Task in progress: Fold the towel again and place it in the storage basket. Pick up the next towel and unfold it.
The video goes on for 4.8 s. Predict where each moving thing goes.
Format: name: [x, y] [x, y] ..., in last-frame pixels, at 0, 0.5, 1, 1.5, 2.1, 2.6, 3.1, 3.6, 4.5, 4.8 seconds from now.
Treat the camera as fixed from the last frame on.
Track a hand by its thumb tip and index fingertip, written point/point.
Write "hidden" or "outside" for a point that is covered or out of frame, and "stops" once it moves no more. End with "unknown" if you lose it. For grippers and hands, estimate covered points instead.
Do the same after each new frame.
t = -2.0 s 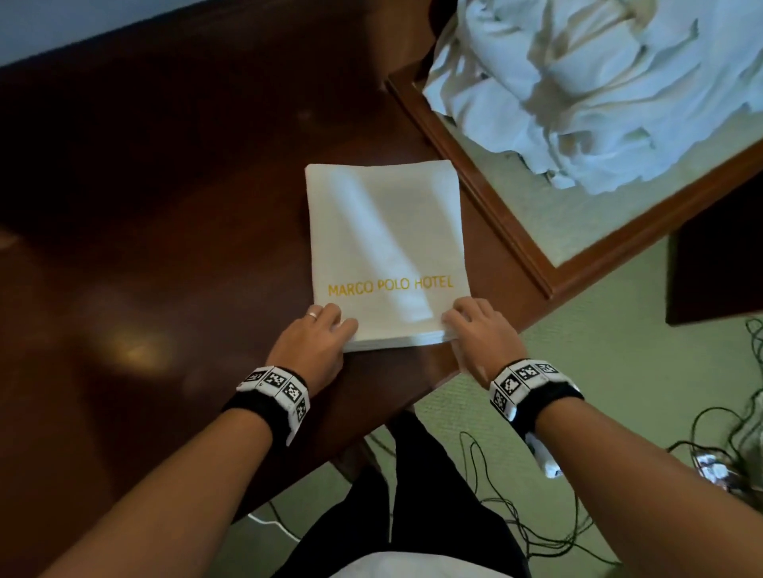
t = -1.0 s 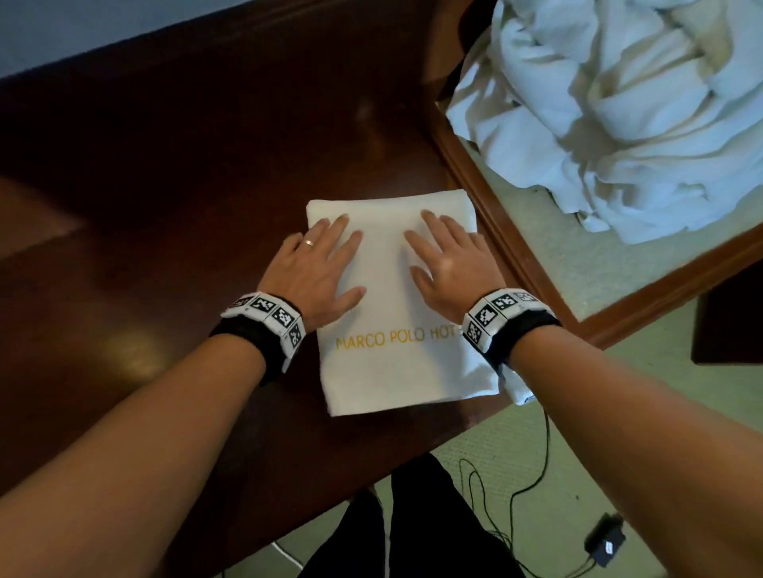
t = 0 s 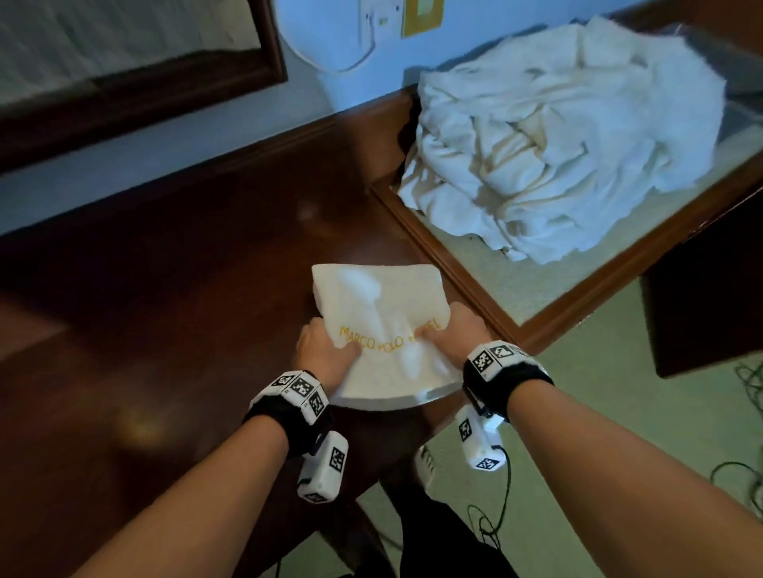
white hotel towel with gold lettering: [386, 334] [519, 188] outside outside outside [758, 40] [703, 75] [719, 72] stops
white hotel towel with gold lettering: hidden hidden hidden hidden hidden hidden hidden hidden [638, 127] [642, 106]
left hand: [358, 344]/[333, 334] [508, 195]/[472, 170] outside outside outside outside/[754, 38] [726, 77]/[704, 85] [761, 33]/[754, 39] [635, 84]/[625, 61] [615, 31]/[604, 40]
right hand: [416, 329]/[438, 321] [567, 195]/[598, 177] outside outside outside outside [746, 61]/[740, 54] outside/[762, 47] [657, 97]/[660, 95] [668, 49]/[660, 47]

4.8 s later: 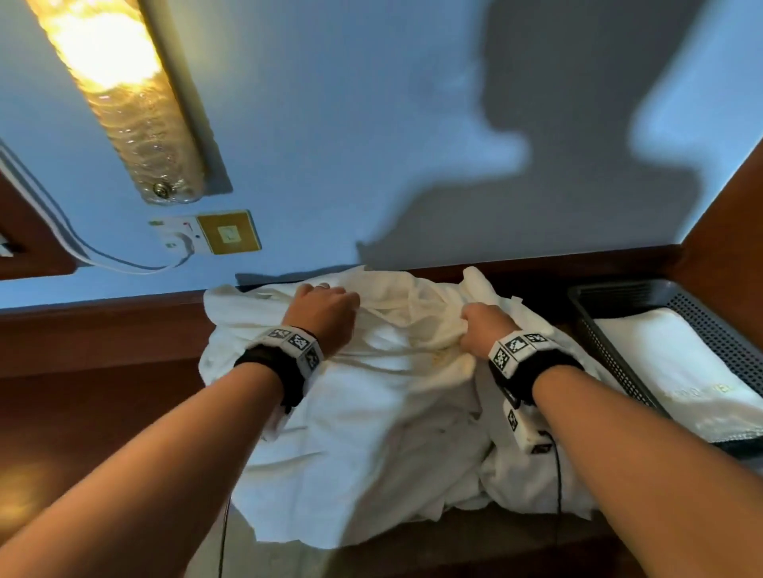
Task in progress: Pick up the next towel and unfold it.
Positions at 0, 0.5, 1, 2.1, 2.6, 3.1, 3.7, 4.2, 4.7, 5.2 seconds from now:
white hotel towel with gold lettering: [376, 399] [187, 277] outside outside outside outside outside outside outside outside
left hand: [348, 309]/[351, 312] outside outside outside outside outside outside outside outside outside
right hand: [461, 337]/[463, 329] [334, 180]/[342, 186] outside outside [120, 253]/[118, 270] outside/[43, 303] outside outside outside outside

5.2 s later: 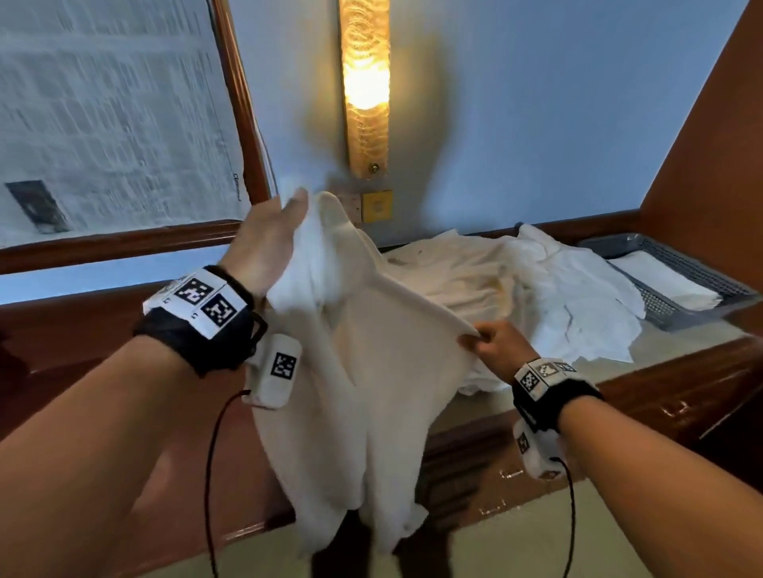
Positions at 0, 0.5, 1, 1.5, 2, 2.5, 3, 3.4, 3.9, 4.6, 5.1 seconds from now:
white hotel towel with gold lettering: [358, 369] [391, 424] [290, 431] [181, 514] [178, 533] [166, 561] outside [123, 567] outside outside [44, 532]
left hand: [309, 184]/[307, 225] [328, 262]/[356, 287] [223, 266]/[242, 278] [170, 320]/[178, 329] [130, 351]/[133, 384] [114, 357]/[118, 397] [71, 422]/[68, 456] outside outside outside [7, 302]/[24, 330]
right hand: [459, 340]/[464, 352] [369, 280]/[388, 297] [405, 326]/[397, 321] [257, 397]/[266, 392] [335, 384]/[320, 377] [259, 470]/[268, 460] [283, 313]/[272, 322] outside outside outside outside/[30, 282]

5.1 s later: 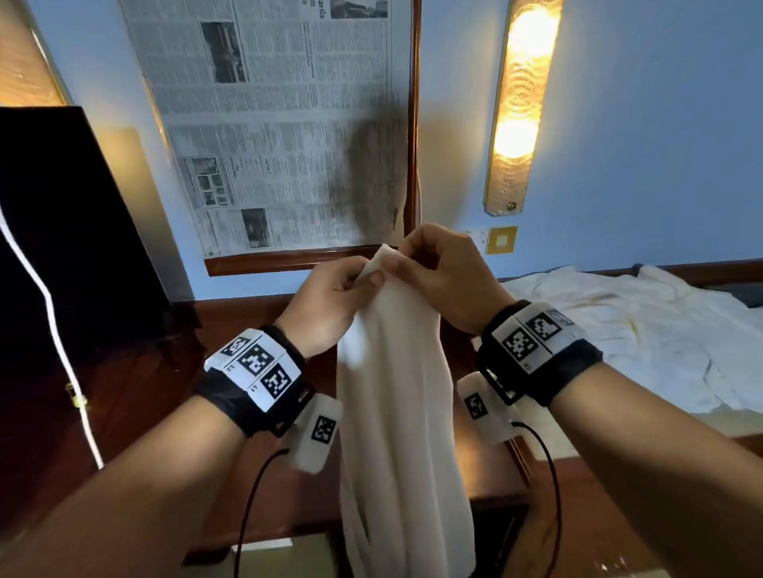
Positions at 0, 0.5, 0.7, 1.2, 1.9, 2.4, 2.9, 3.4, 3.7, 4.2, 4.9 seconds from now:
white hotel towel with gold lettering: [399, 423] [378, 454] [356, 444] [336, 477] [368, 485] [376, 470] [367, 481] [410, 430] [443, 424] [415, 477] [429, 421]
left hand: [379, 273]/[382, 292] [316, 275]/[311, 308] [270, 275]/[273, 302] [257, 302]/[262, 321] [334, 329]/[329, 344] [288, 300]/[275, 327] [384, 330]/[381, 344] [382, 364]/[375, 367] [401, 398]/[394, 406] [421, 354]/[420, 355] [320, 451]/[317, 450]
right hand: [385, 253]/[401, 261] [442, 397]/[440, 398] [468, 404]/[473, 410] [496, 442]/[495, 441] [394, 445]/[398, 456] [558, 528]/[556, 531] [387, 331]/[384, 334] [403, 228]/[395, 229] [480, 221]/[464, 221] [427, 377]/[415, 376] [462, 266]/[456, 256]

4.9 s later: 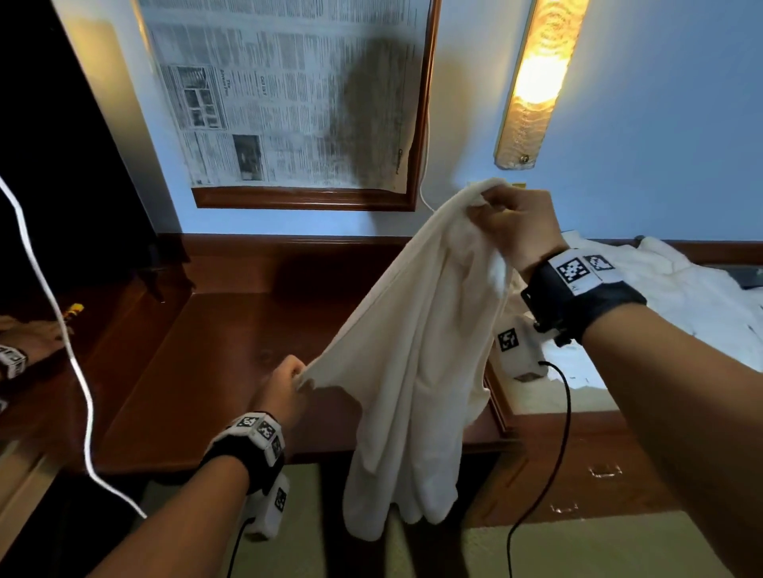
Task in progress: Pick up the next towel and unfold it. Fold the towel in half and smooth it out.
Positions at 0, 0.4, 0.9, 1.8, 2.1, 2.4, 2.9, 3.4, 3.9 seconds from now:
white hotel towel with gold lettering: [417, 364] [389, 394] [345, 453] [328, 402] [330, 348] [341, 341] [338, 366] [335, 357] [335, 356]
left hand: [306, 386]/[303, 385] [252, 287]/[254, 302] [163, 367]/[162, 365] [118, 333]/[135, 329] [148, 273]/[154, 271] [241, 261]/[235, 268] [286, 366]/[272, 344] [284, 384]/[269, 363] [294, 380]/[279, 359]
right hand: [470, 206]/[464, 195] [495, 322]/[500, 325] [533, 397]/[528, 392] [510, 333]/[514, 317] [484, 270]/[484, 259] [440, 279]/[450, 276] [404, 358]/[416, 343] [401, 377]/[414, 361] [400, 373]/[413, 355]

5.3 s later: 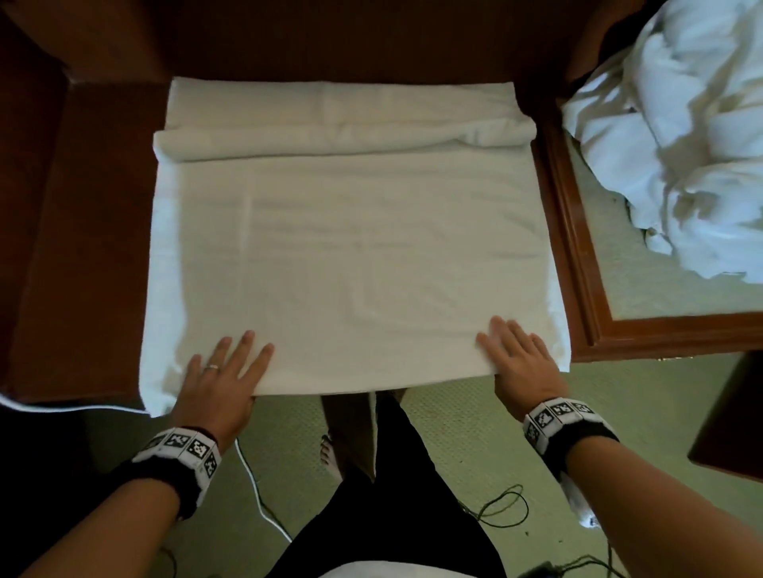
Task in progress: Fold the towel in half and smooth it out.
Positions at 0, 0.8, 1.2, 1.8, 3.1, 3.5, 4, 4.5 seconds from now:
white hotel towel with gold lettering: [352, 244] [359, 224] [357, 203] [354, 231] [358, 237] [354, 244] [357, 248] [366, 204]
left hand: [228, 415]/[262, 353] [176, 244]/[184, 241] [193, 198]/[206, 200] [286, 311]/[267, 276] [272, 293]/[253, 255] [270, 220]/[255, 212] [271, 151]/[269, 117] [244, 88]/[226, 82]
right hand: [515, 373]/[484, 336] [556, 230]/[538, 238] [517, 185]/[503, 188] [458, 284]/[473, 253] [423, 294]/[432, 254] [456, 229]/[459, 219] [465, 146]/[462, 112] [482, 82]/[488, 79]

